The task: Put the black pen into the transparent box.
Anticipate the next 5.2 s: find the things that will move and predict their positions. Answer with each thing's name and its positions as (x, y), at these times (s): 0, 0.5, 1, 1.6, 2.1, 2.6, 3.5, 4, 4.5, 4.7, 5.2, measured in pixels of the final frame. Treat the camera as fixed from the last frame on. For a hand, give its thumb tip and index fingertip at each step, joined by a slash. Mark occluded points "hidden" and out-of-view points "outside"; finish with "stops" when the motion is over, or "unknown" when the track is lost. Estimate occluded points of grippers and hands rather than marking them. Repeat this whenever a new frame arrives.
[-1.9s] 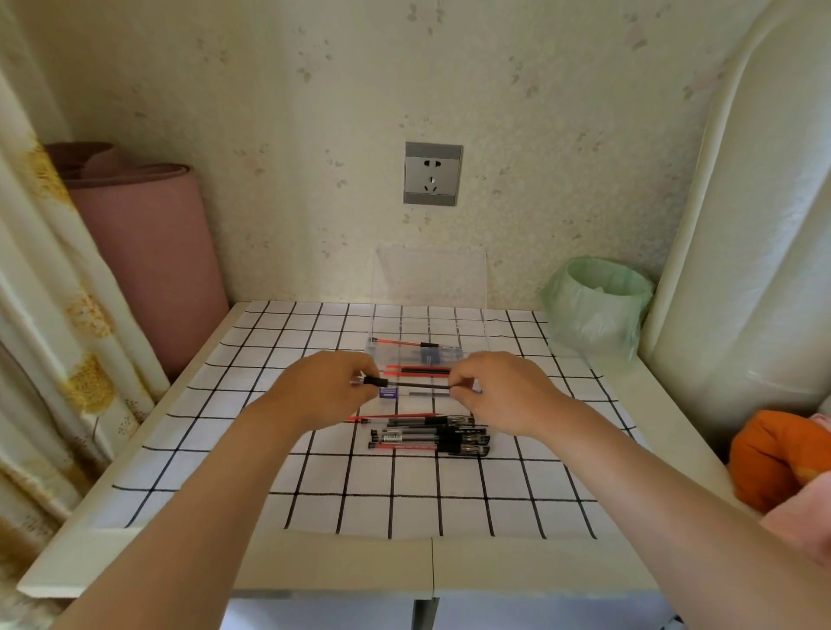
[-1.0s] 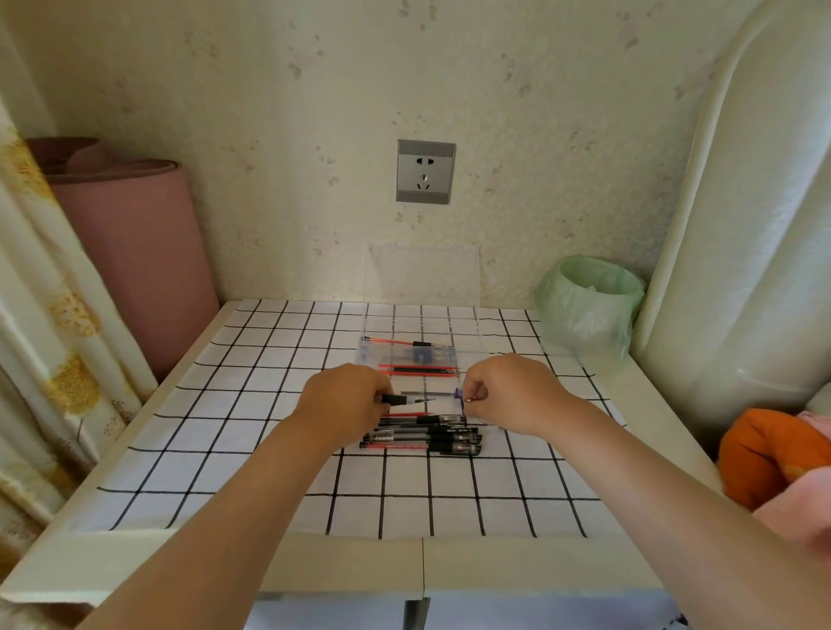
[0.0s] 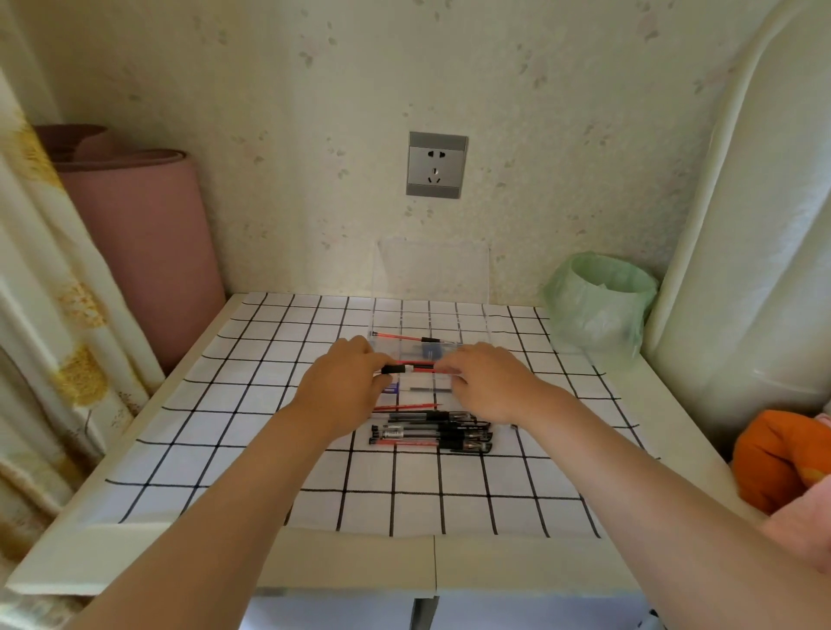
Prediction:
black gel pen with clear barrel: (379, 369) (374, 377) (377, 379) (375, 372) (372, 372) (379, 376) (374, 378) (378, 381) (395, 384) (403, 386) (419, 391)
thin black pen refill: (434, 388) (420, 386) (425, 372) (432, 364) (439, 369) (445, 373) (443, 377) (445, 376) (449, 379) (441, 387) hidden
left hand: (391, 368)/(398, 352) (385, 374)/(395, 356) (387, 376)/(393, 353) (386, 371)/(391, 346) (390, 366)/(393, 372) (392, 372)/(410, 371) (391, 377)/(415, 373) (398, 377)/(422, 371) (413, 382)/(433, 378) (421, 386)/(438, 371) (432, 390)/(458, 377)
right hand: (454, 375)/(434, 376) (430, 382)/(437, 395) (430, 374)/(427, 383) (433, 361)/(426, 354) (463, 369)/(452, 364) (469, 372)/(458, 368) (467, 374)/(457, 371) (463, 376)/(455, 372) (461, 384)/(460, 377) (452, 391)/(447, 386) (503, 405)/(480, 404)

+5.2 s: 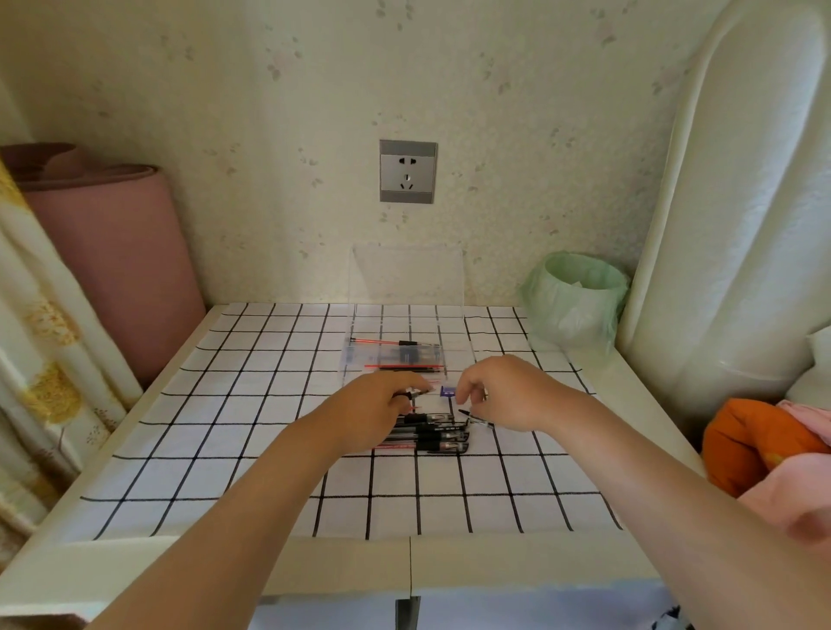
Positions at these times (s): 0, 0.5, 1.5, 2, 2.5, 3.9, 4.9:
left hand: (407, 393)/(433, 379) (409, 400)/(428, 395) (408, 393)/(425, 382) (412, 392)/(420, 385) (414, 397)/(412, 395) stops
right hand: (479, 405)/(457, 405) (467, 418)/(457, 416) (422, 395)/(415, 385) (418, 385)/(414, 390) (417, 397)/(416, 394) (422, 394)/(421, 399) (465, 423)/(468, 410)

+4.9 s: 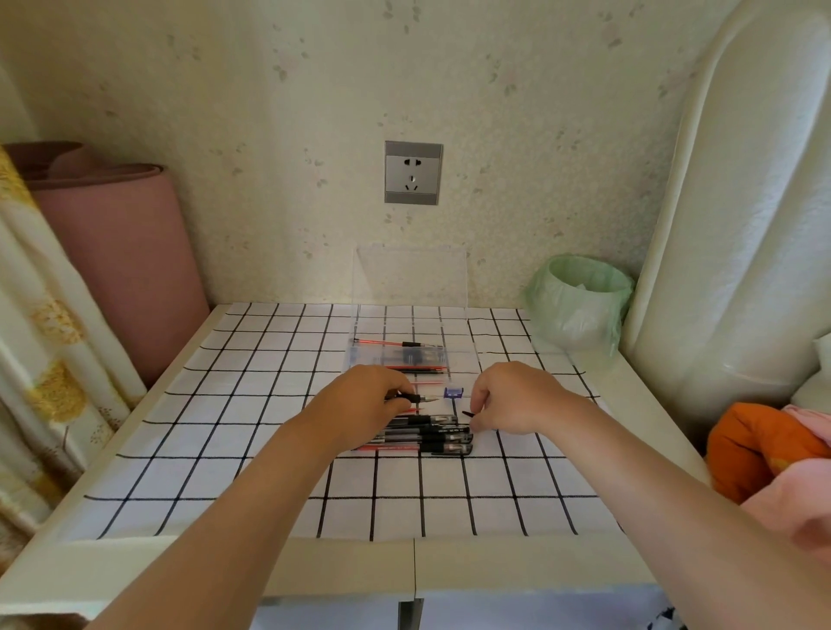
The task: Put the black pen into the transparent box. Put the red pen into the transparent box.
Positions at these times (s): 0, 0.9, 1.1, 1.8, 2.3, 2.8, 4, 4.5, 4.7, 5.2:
black gel pen with clear barrel: (393, 395) (392, 388) (393, 383) (383, 386) (407, 335) (390, 343) stops
black gel pen with clear barrel: hidden hidden hidden hidden (416, 421) (416, 421) (404, 410) (401, 401) (394, 403) (383, 390)
clear pen cap with black clip: (470, 414) (437, 390) (430, 384) (411, 389) (435, 336) hidden hidden hidden hidden hidden
clear pen cap with black clip: hidden hidden hidden hidden (449, 420) (449, 420) (432, 407) (424, 400) (417, 402) (425, 387)
left hand: (409, 396)/(418, 390) (413, 389)/(425, 387) (417, 384)/(427, 385) (398, 388)/(410, 381) (358, 370)/(349, 336) (357, 367)/(347, 341) (390, 407)/(397, 393) (395, 392)/(400, 399) (403, 403)/(401, 404) (389, 391)/(389, 393)
right hand: (469, 425)/(471, 412) (433, 393)/(427, 388) (430, 384)/(423, 377) (413, 386)/(405, 390) (437, 329)/(428, 326) (423, 345)/(415, 341) (429, 404)/(423, 401) (418, 399)/(414, 402) (416, 403)/(418, 417) (416, 387)/(411, 386)

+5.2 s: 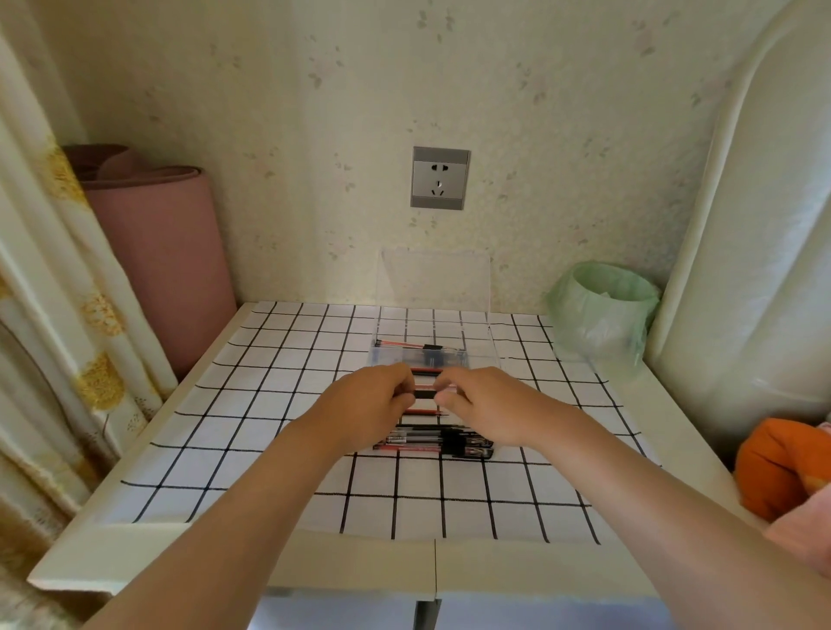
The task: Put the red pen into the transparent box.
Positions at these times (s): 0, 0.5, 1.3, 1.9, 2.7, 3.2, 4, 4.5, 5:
black gel pen with clear barrel: (405, 391) (412, 401) (414, 397) (417, 397) (326, 380) (384, 390) (379, 397) (359, 380) (363, 383)
thin black pen refill: hidden hidden hidden hidden (432, 390) (433, 397) (437, 421) (410, 422) (410, 422)
clear pen cap with black clip: (448, 390) (489, 413) hidden hidden (495, 430) stops
left hand: (412, 392)/(412, 394) (422, 400)/(424, 402) (430, 391)/(431, 392) (423, 386)/(415, 408) (370, 386)/(362, 386) (414, 396)/(417, 387) (407, 401)/(411, 397) (390, 378)/(395, 359) (369, 386)/(383, 360)
right hand: (439, 390)/(433, 389) (493, 421)/(474, 411) (445, 398)/(442, 397) (437, 408)/(442, 380) (463, 392)/(465, 394) (442, 397)/(443, 397) (468, 417)/(463, 413) (462, 358)/(448, 357) (440, 368)/(430, 374)

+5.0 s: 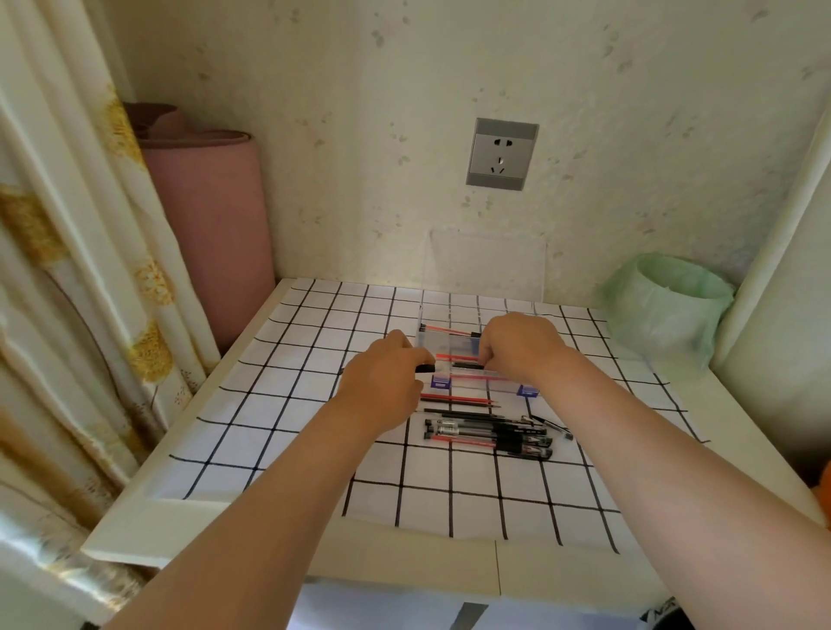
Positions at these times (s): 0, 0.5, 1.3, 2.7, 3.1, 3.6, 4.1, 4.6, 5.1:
black gel pen with clear barrel: (410, 369) (419, 358) (415, 359) (430, 364) (438, 361) (432, 360) (453, 376) (460, 383) (462, 393)
thin black pen refill: (473, 366) (470, 358) (480, 357) (502, 371) (507, 372) (502, 370) (501, 378) (480, 385) hidden
left hand: (421, 373)/(435, 346) (440, 355)/(438, 337) (437, 355)/(436, 359) (464, 371)/(480, 357) (471, 371)/(485, 362) (467, 367)/(480, 364) (481, 380)/(491, 374) (484, 388)/(497, 365) (489, 395)/(496, 394)
right hand: (492, 358)/(479, 364) (492, 358)/(491, 368) (513, 365)/(495, 361) (544, 378)/(529, 374) (549, 379)/(533, 377) (543, 377)/(527, 373) (520, 389)/(514, 366) (526, 381)/(507, 366) (527, 414)/(521, 414)

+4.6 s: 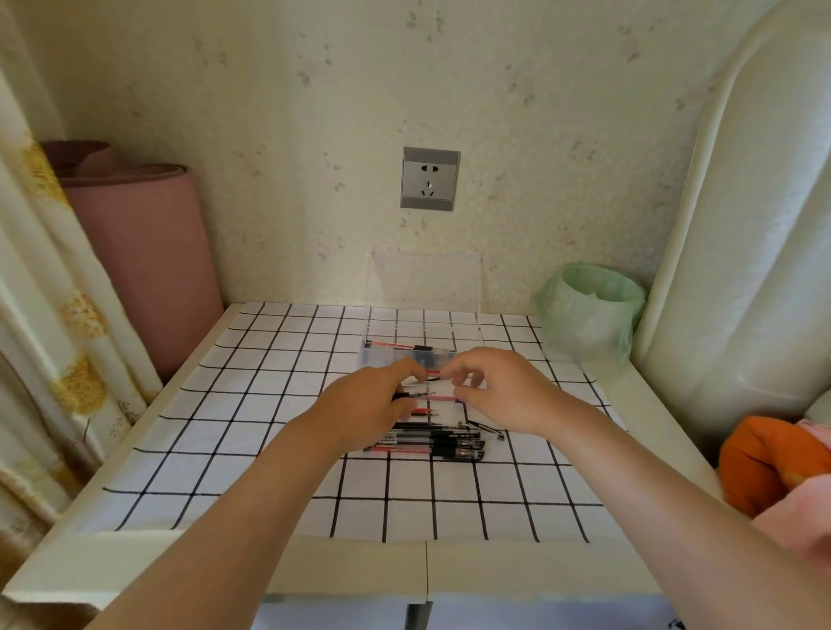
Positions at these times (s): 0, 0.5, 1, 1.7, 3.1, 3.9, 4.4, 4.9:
clear pen cap with black clip: (486, 429) (486, 429) (486, 429) (486, 429) (486, 429) (486, 429) (487, 429) (460, 394)
left hand: (416, 398)/(429, 375) (421, 404)/(427, 403) (420, 406)/(425, 408) (425, 405)/(420, 399) (421, 401)/(424, 398) (422, 394)/(429, 390) (427, 398)/(433, 398) (426, 396)/(430, 391)
right hand: (454, 389)/(437, 376) (460, 420)/(455, 420) (443, 401)/(441, 400) (423, 406)/(420, 398) (428, 405)/(428, 398) (443, 385)/(440, 384) (472, 423)/(478, 424) (452, 402)/(450, 397)

